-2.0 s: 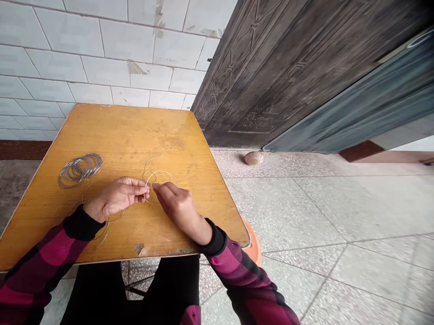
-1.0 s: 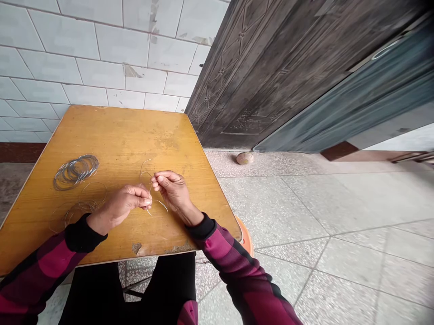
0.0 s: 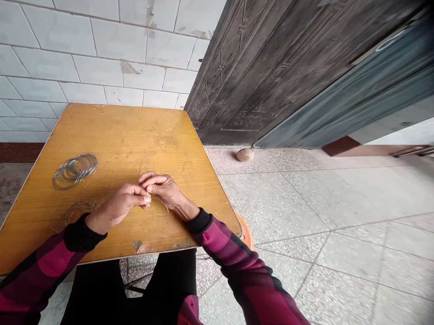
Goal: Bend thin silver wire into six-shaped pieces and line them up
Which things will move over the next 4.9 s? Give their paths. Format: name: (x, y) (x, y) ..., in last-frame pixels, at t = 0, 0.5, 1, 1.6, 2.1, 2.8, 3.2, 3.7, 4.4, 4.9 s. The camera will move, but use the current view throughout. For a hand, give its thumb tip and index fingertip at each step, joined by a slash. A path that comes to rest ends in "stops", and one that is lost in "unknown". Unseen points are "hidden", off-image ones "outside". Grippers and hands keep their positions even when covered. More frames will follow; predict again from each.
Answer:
thin silver wire piece: (156, 194) (154, 187) (147, 184) (150, 174) (148, 173) (144, 169) (146, 170) (146, 173) (148, 193) (151, 190)
left hand: (151, 200)/(148, 205) (152, 199)/(148, 206) (146, 185)/(143, 190) (144, 180)/(142, 183) (144, 179)/(143, 182) (138, 174)/(137, 176) (142, 178)/(141, 183) (142, 177)/(140, 181) (149, 187)/(146, 196) (148, 188)/(150, 194)
right hand: (147, 189)/(146, 186) (160, 169)/(161, 168) (151, 188)/(149, 182) (152, 184)/(149, 175) (150, 183)/(145, 183) (146, 196)/(145, 179) (149, 195)/(145, 192) (153, 189)/(151, 193) (149, 186)/(149, 182) (149, 184)/(149, 181)

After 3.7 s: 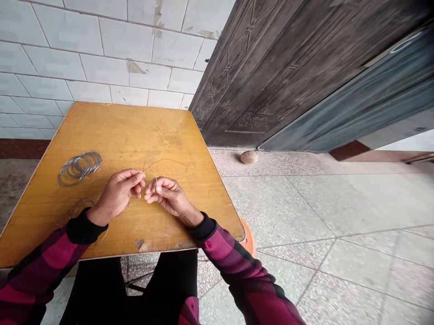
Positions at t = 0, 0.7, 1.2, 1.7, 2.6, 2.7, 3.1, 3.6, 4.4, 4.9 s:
thin silver wire piece: (151, 172) (152, 192) (155, 189) (155, 188) (153, 176) (153, 176) (150, 176) (151, 178) (150, 178) (147, 179)
left hand: (147, 175)/(144, 180) (153, 185)/(150, 195) (152, 187)/(154, 193) (152, 186)/(153, 193) (147, 182)/(150, 181) (146, 181)/(149, 179) (145, 180)/(149, 178) (147, 182)/(150, 181) (136, 164)/(149, 172) (137, 168)/(150, 176)
right hand: (158, 188)/(155, 192) (154, 185)/(153, 181) (154, 183)/(153, 180) (153, 181)/(153, 178) (156, 175)/(157, 177) (155, 176)/(154, 177) (153, 179)/(150, 178) (156, 180)/(152, 183) (151, 182)/(153, 191) (147, 185)/(151, 195)

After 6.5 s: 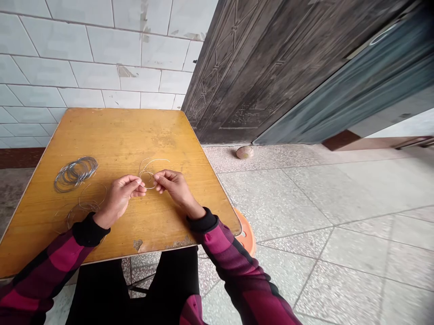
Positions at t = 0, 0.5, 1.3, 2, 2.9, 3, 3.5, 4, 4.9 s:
thin silver wire piece: (148, 174) (151, 176) (152, 176) (156, 180) (155, 185) (153, 178) (145, 170) (147, 179) (145, 178)
left hand: (144, 180)/(141, 183) (148, 186)/(146, 191) (146, 183)/(145, 188) (150, 190)/(151, 196) (150, 190)/(151, 196) (148, 188)/(149, 193) (143, 183)/(145, 186) (143, 180)/(143, 182) (142, 179)/(143, 178)
right hand: (155, 175)/(154, 181) (161, 172)/(159, 167) (167, 167)/(166, 163) (170, 162)/(171, 161) (193, 150)/(194, 151) (195, 150)/(195, 151) (161, 172)/(160, 175) (153, 177)/(155, 181) (148, 176)/(149, 180)

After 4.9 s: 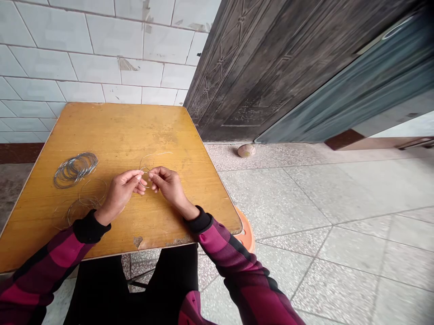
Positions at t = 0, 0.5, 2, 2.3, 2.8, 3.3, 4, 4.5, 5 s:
thin silver wire piece: (146, 175) (147, 171) (146, 170) (146, 171) (146, 170) (158, 163) (160, 171) (159, 171) (157, 172)
left hand: (142, 176)/(144, 175) (142, 174)/(145, 178) (144, 174)/(144, 177) (144, 175)/(144, 178) (144, 174)/(144, 177) (144, 175)/(143, 174) (145, 179)/(144, 177) (106, 176)/(108, 170) (89, 234)/(99, 226)
right hand: (149, 173)/(149, 177) (147, 174)/(148, 178) (148, 173)/(150, 177) (149, 173)/(150, 177) (149, 173)/(150, 177) (162, 164)/(165, 168) (167, 169)/(167, 173) (169, 167)/(168, 170) (116, 195)/(118, 195)

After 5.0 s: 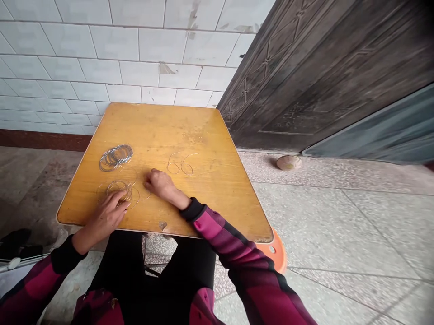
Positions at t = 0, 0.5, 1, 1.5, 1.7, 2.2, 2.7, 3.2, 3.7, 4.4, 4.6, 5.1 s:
loose bunch of thin wire loops: (118, 191) (110, 191) (103, 183) (128, 126) (131, 116) (121, 123) (121, 128) (121, 133) stops
thin silver wire piece: (138, 186) (131, 178) (128, 177) (136, 149) (136, 137) (140, 135) (142, 126) (142, 130) (140, 123) (140, 132) (144, 127) (152, 155)
curved thin silver wire strand: hidden hidden hidden hidden hidden hidden hidden hidden (132, 130) (129, 129) (120, 114) (99, 131)
left hand: (124, 210)/(131, 205) (104, 202)/(115, 199) (100, 169)/(98, 163) (121, 124)/(116, 119) (124, 116)/(118, 112) (114, 119)/(110, 118) unknown
right hand: (147, 183)/(148, 184) (141, 174)/(142, 176) (135, 165)/(139, 167) (147, 136)/(148, 136) (143, 127)/(144, 130) (144, 134)/(145, 136) (144, 129)/(146, 133) (138, 134)/(140, 135) (142, 127)/(145, 130) (137, 131)/(139, 135) (145, 125)/(147, 129) (158, 145)/(160, 150)

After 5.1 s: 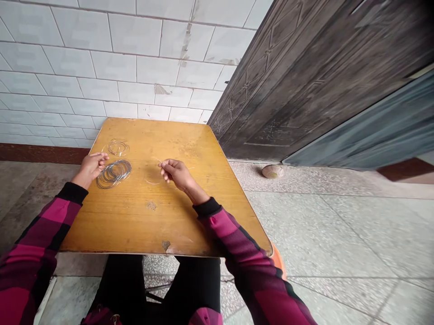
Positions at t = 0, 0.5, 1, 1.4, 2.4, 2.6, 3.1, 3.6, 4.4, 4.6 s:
thin silver wire piece: (153, 172) (161, 187) (159, 190) (166, 187) (163, 165) (169, 166) (170, 177) (163, 174) (178, 207) (165, 204)
curved thin silver wire strand: (102, 152) (115, 178) (120, 190) stops
left hand: (108, 155)/(106, 155) (115, 173)/(114, 173) (101, 194)/(96, 188) (154, 189)/(153, 187) (153, 167)/(150, 166) (162, 165)/(159, 165) (163, 168)/(163, 169) (157, 180)/(159, 184) (167, 193)/(165, 199) (165, 194)/(162, 202)
right hand: (159, 163)/(161, 167) (170, 179)/(170, 182) (170, 182)/(170, 186) (175, 182)/(172, 184) (176, 183)/(171, 189) (175, 185)/(172, 194) (175, 189)/(170, 197) (172, 185)/(165, 183) (173, 182)/(171, 180) (166, 188)/(164, 189)

